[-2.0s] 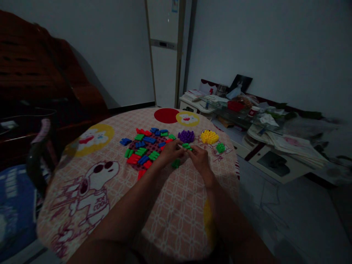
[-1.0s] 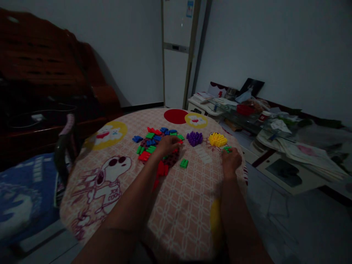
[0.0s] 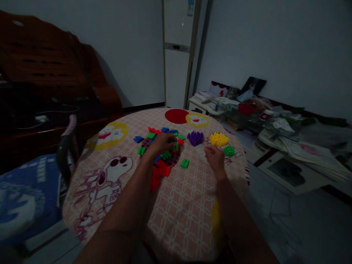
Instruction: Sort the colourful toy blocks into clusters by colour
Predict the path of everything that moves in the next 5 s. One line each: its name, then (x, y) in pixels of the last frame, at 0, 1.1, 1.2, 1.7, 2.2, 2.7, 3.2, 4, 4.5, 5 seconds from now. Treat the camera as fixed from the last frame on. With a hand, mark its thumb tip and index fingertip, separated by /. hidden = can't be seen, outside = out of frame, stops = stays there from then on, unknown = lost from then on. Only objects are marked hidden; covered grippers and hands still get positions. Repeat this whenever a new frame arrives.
green toy block: (174, 145) (226, 149) (226, 149) hidden hidden hidden hidden hidden hidden hidden
green toy block: (152, 136) (152, 136) (152, 136) (152, 136) (152, 138) (186, 147) (208, 149) (221, 151) hidden hidden
green toy block: (141, 150) (141, 150) (141, 150) (141, 150) (141, 150) (141, 150) (141, 150) (141, 150) (160, 140) (195, 148)
left hand: (174, 146)/(176, 144) (180, 142)/(182, 139) (171, 138)/(172, 135) (141, 141)/(141, 139) (154, 141)/(156, 136) (180, 147)/(183, 146) (191, 151)/(195, 149) (144, 144)/(143, 143) (160, 142)/(160, 139) (195, 149)/(192, 147)
right hand: (205, 149)/(204, 150) (226, 151)/(224, 151) (226, 151)/(225, 151) (221, 149)/(220, 150) (213, 150)/(211, 151) (201, 151)/(200, 150) (210, 148)/(211, 150) (224, 149)/(225, 148) (201, 151)/(201, 151) (197, 151)/(197, 152)

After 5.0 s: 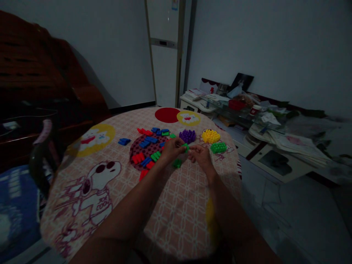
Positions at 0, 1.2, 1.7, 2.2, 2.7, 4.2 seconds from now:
green toy block: (186, 147) (224, 151) hidden hidden hidden hidden
green toy block: (166, 133) (166, 133) (167, 135) (169, 136) (188, 145) (226, 152)
left hand: (187, 148)/(184, 146) (177, 147)/(177, 148) (167, 137)/(168, 137) (168, 138)/(169, 134) (193, 146)/(190, 148) (177, 165)/(180, 162)
right hand: (189, 150)/(189, 151) (228, 153)/(227, 152) (211, 145)/(210, 147) (205, 146)/(203, 148) (188, 151)/(187, 148) (227, 151)/(227, 152)

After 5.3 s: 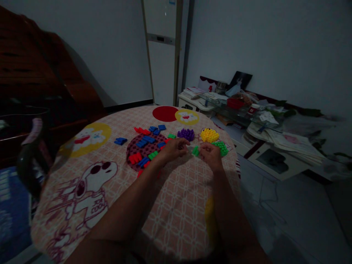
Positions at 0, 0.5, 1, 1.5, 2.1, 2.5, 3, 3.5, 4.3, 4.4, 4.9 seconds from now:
green toy block: (196, 151) (222, 150) (215, 147) hidden hidden hidden hidden hidden hidden hidden hidden
green toy block: (172, 136) (172, 136) (172, 136) (174, 136) (188, 149) (193, 149) (221, 148) hidden hidden hidden hidden
green toy block: (153, 155) (153, 155) (153, 155) (153, 155) (153, 155) (153, 155) (154, 157) (163, 157) (179, 157) (184, 155) (190, 152)
left hand: (186, 152)/(189, 147) (164, 135)/(164, 132) (164, 136)/(166, 131) (175, 140)/(176, 138) (190, 154)/(189, 148) (193, 154)/(193, 146) (158, 154)/(160, 152) (156, 157)/(158, 153) (181, 153)/(178, 151) (186, 153)/(183, 151) (189, 149)/(186, 150)
right hand: (200, 148)/(201, 151) (223, 151)/(223, 152) (216, 147)/(215, 149) (200, 149)/(199, 153) (192, 152)/(193, 152) (200, 149)/(201, 149) (222, 152)/(221, 152) (221, 152)/(219, 154) (187, 157)/(188, 152) (183, 161)/(185, 150) (189, 156)/(192, 148)

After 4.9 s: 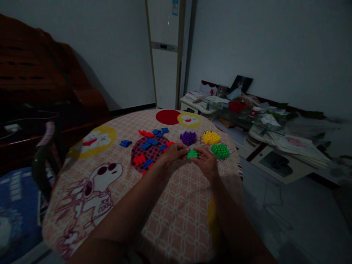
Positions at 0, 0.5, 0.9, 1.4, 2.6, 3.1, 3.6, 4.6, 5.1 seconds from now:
green toy block: (193, 154) (234, 151) (229, 155) (226, 155) hidden hidden hidden hidden hidden
blue toy block: (153, 142) (153, 142) (153, 142) (153, 142) (153, 143) (163, 142) (181, 154) (193, 152) (193, 153)
blue toy block: (163, 147) (163, 147) (163, 147) (163, 147) (163, 147) (163, 147) (172, 145) (188, 151) (190, 153)
left hand: (192, 151)/(188, 152) (188, 149)/(186, 150) (188, 150)/(186, 150) (181, 142)/(179, 144) (153, 145)/(153, 139) (164, 141)/(166, 138) (172, 142)/(175, 140) (186, 156)/(189, 152) (188, 158)/(190, 154)
right hand: (192, 158)/(194, 149) (229, 150)/(238, 148) (223, 157)/(231, 152) (221, 158)/(229, 151) (187, 153)/(187, 156) (181, 152)/(179, 148) (181, 155)/(182, 157) (192, 156)/(191, 151) (192, 157)/(190, 152)

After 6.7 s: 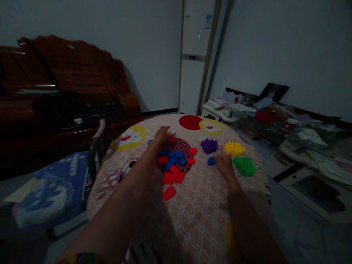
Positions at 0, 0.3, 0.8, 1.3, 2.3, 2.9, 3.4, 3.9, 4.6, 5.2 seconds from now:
blue toy block: (150, 142) (150, 142) (154, 144) (181, 139) (219, 160) (214, 160) (214, 160) (214, 160) hidden hidden
red toy block: (172, 139) (170, 145) (165, 150) hidden hidden hidden hidden hidden hidden hidden
blue toy block: hidden hidden hidden hidden hidden hidden (168, 157) (170, 159) (191, 159) (208, 159)
left hand: (172, 135)/(170, 129) (174, 144)/(172, 143) (156, 144)/(154, 138) (182, 137)/(183, 138) (185, 141)/(187, 138) (180, 137)/(180, 136) (167, 155)/(169, 154) (171, 157)/(170, 156) unknown
right hand: (215, 154)/(218, 164) (215, 155)/(218, 164) (214, 155)/(217, 164) (218, 153)/(220, 161) (220, 159)/(220, 162) (216, 155)/(213, 158) (218, 154)/(216, 157) (222, 154)/(221, 160) (219, 155)/(221, 161) (219, 154)/(219, 163)

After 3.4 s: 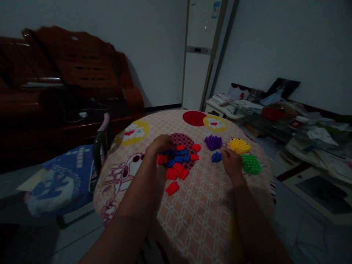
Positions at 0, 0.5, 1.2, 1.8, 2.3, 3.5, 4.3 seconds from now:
blue toy block: (172, 153) (173, 154) (194, 155) (212, 156) (212, 156) hidden hidden
blue toy block: hidden hidden (165, 152) (165, 152) (170, 152) (210, 156) (210, 156)

